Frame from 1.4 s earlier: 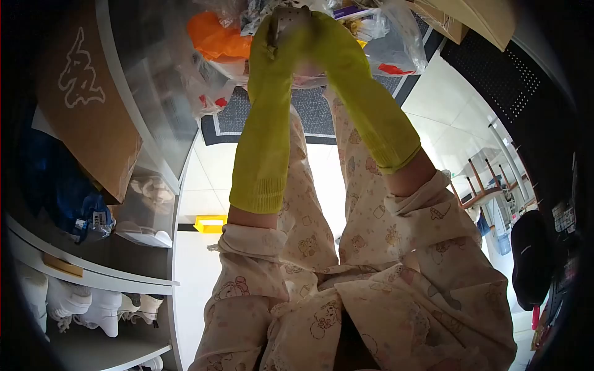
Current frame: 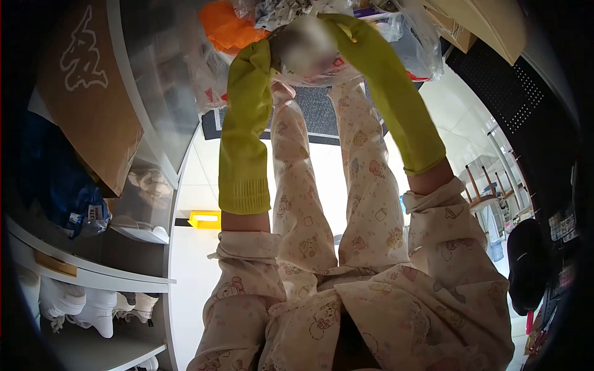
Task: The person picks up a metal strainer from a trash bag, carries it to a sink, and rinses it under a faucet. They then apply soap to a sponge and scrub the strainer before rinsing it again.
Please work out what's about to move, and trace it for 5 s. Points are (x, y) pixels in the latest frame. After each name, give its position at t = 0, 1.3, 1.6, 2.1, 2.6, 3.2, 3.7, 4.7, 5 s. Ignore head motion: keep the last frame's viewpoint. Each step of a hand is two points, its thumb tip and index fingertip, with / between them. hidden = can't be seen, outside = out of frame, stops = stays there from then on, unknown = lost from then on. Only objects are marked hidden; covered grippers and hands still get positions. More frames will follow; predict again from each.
perforated metal sink strainer: (306, 45) (376, 14) (322, 37) (302, 45) (294, 39) (291, 29) (269, 22) (273, 26) (272, 14)
perforated metal sink strainer: hidden (307, 89) (280, 90) hidden hidden hidden hidden hidden hidden
left hand: (260, 49)/(267, 35) (310, 52)/(310, 49) (304, 71)/(284, 31) (311, 80)/(295, 31) (306, 61)/(273, 13) (299, 53)/(285, 4) (283, 38)/outside (301, 48)/(282, 3) (287, 37)/outside
right hand: (329, 28)/(322, 18) (372, 21)/(362, 32) (332, 59)/(333, 43) (331, 47)/(313, 35) (298, 64)/(295, 15) (305, 66)/(290, 48) (302, 29)/(294, 12) (293, 43)/(276, 26) (288, 43)/(276, 24)

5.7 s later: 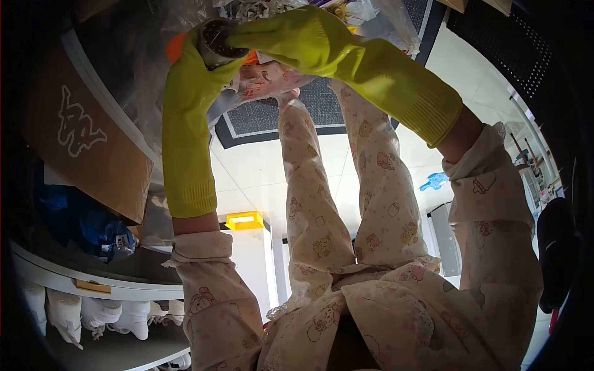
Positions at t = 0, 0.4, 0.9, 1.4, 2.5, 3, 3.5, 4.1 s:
perforated metal sink strainer: (221, 43) (222, 39) (230, 38) (228, 37) (224, 39) (209, 54) (224, 42) (222, 39)
left hand: (245, 56)/(210, 26) (237, 52)/(205, 23) (246, 48)/(206, 24) (251, 52)/(222, 14) (248, 50)/(213, 17) (240, 59)/(206, 31) (236, 52)/(219, 29) (244, 51)/(195, 18)
right hand: (262, 40)/(247, 19) (254, 38)/(233, 15) (246, 61)/(229, 43) (267, 74)/(242, 50) (240, 44)/(224, 22) (257, 69)/(230, 33) (253, 65)/(226, 44) (253, 57)/(221, 30)

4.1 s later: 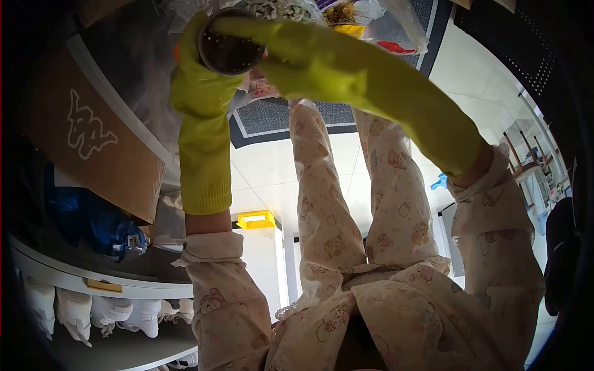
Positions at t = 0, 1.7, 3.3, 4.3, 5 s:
perforated metal sink strainer: (230, 42) (259, 33) (242, 45) (246, 75) (258, 69)
perforated metal sink strainer: hidden (235, 99) (259, 94) (252, 133) (275, 120)
left hand: (253, 53)/(201, 21) (250, 62)/(241, 40) (226, 65)/(256, 51) (271, 96)/(271, 98) (246, 83)/(256, 81)
right hand: (262, 59)/(228, 33) (258, 20)/(254, 32) (267, 15)/(253, 11) (248, 15)/(249, 9) (269, 64)/(259, 52)

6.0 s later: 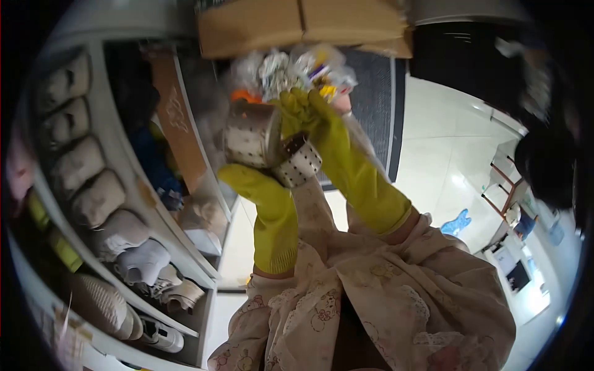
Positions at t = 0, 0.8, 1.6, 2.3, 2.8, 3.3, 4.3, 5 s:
perforated metal sink strainer: (251, 134) (460, 320) (456, 329) (482, 308) (503, 288) (526, 265) (564, 210) (573, 180)
perforated metal sink strainer: (297, 161) (442, 324) (454, 331) (478, 310) (498, 290) (521, 267) (561, 211) (572, 184)
left hand: (217, 163)/(230, 129) (466, 323)/(464, 314) (464, 328)/(456, 328) (486, 306)/(482, 307) (507, 288)/(505, 287) (528, 265)/(527, 264) (565, 211)/(564, 209) (574, 179)/(573, 181)
right hand: (319, 95)/(299, 94) (453, 307)/(458, 302) (448, 328)/(452, 326) (474, 309)/(477, 306) (500, 286)/(503, 287) (523, 265)/(525, 263) (561, 211)/(563, 211) (573, 188)/(574, 186)

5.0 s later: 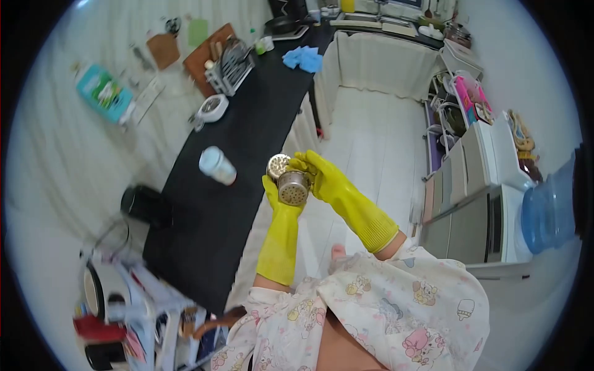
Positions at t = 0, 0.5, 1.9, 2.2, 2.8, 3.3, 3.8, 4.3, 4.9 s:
perforated metal sink strainer: (279, 167) (322, 62) (349, 17) (348, 17) (361, 15) (365, 21) stops
perforated metal sink strainer: (293, 188) (324, 70) (364, 22) (360, 34) stops
steel kitchen faucet: (380, 9) (380, 9) (380, 9) (380, 9) (379, 5) outside stops
left hand: (262, 174)/(286, 161) (309, 63)/(324, 61) (345, 16)/(349, 20) (345, 15)/(347, 19) (357, 12)/(359, 17) (365, 20)/(365, 22) (368, 19)/(367, 19) (363, 19)/(365, 22) (368, 22)/(368, 21)
right hand: (312, 153)/(298, 156) (336, 51)/(329, 56) (366, 18)/(366, 19) (360, 30)/(360, 31) (378, 13)/(379, 15) (366, 20)/(365, 24) (370, 23)/(368, 26) (370, 19)/(370, 23) (366, 16)/(367, 19)

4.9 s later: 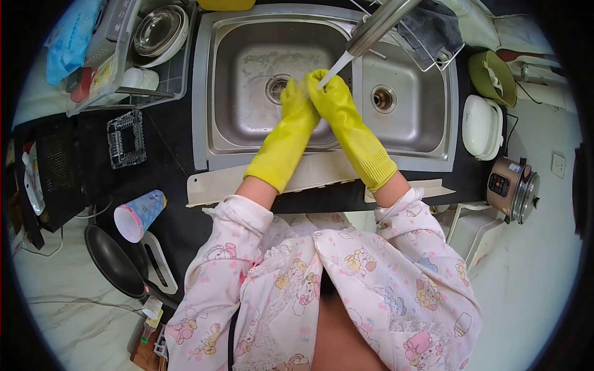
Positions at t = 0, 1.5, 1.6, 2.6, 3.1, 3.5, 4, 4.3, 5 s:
perforated metal sink strainer: (303, 89) (314, 98) (312, 98) (304, 83) (266, 97) (299, 92) (322, 98) (316, 107) (262, 124)
steel kitchen faucet: (378, 25) (378, 25) (378, 25) (378, 25) (378, 25) (378, 25) (378, 25) (335, 3) (391, 9)
long beige sink splash guard: (290, 173) (290, 173) (290, 173) (290, 173) (272, 182) (280, 194) stops
left hand: (315, 95)/(311, 79) (301, 85)/(316, 93) (300, 85)/(314, 92) (297, 85)/(300, 87) (254, 90)/(253, 89) (290, 96)/(290, 91) (321, 85)/(315, 91) (322, 103)/(309, 111) (260, 117)/(259, 120)
right hand: (310, 79)/(310, 82) (324, 74)/(316, 70) (315, 78)/(313, 76) (352, 67)/(356, 67) (321, 188)/(316, 162) (323, 200)/(326, 194) (370, 117)/(370, 100) (364, 61)/(364, 58) outside

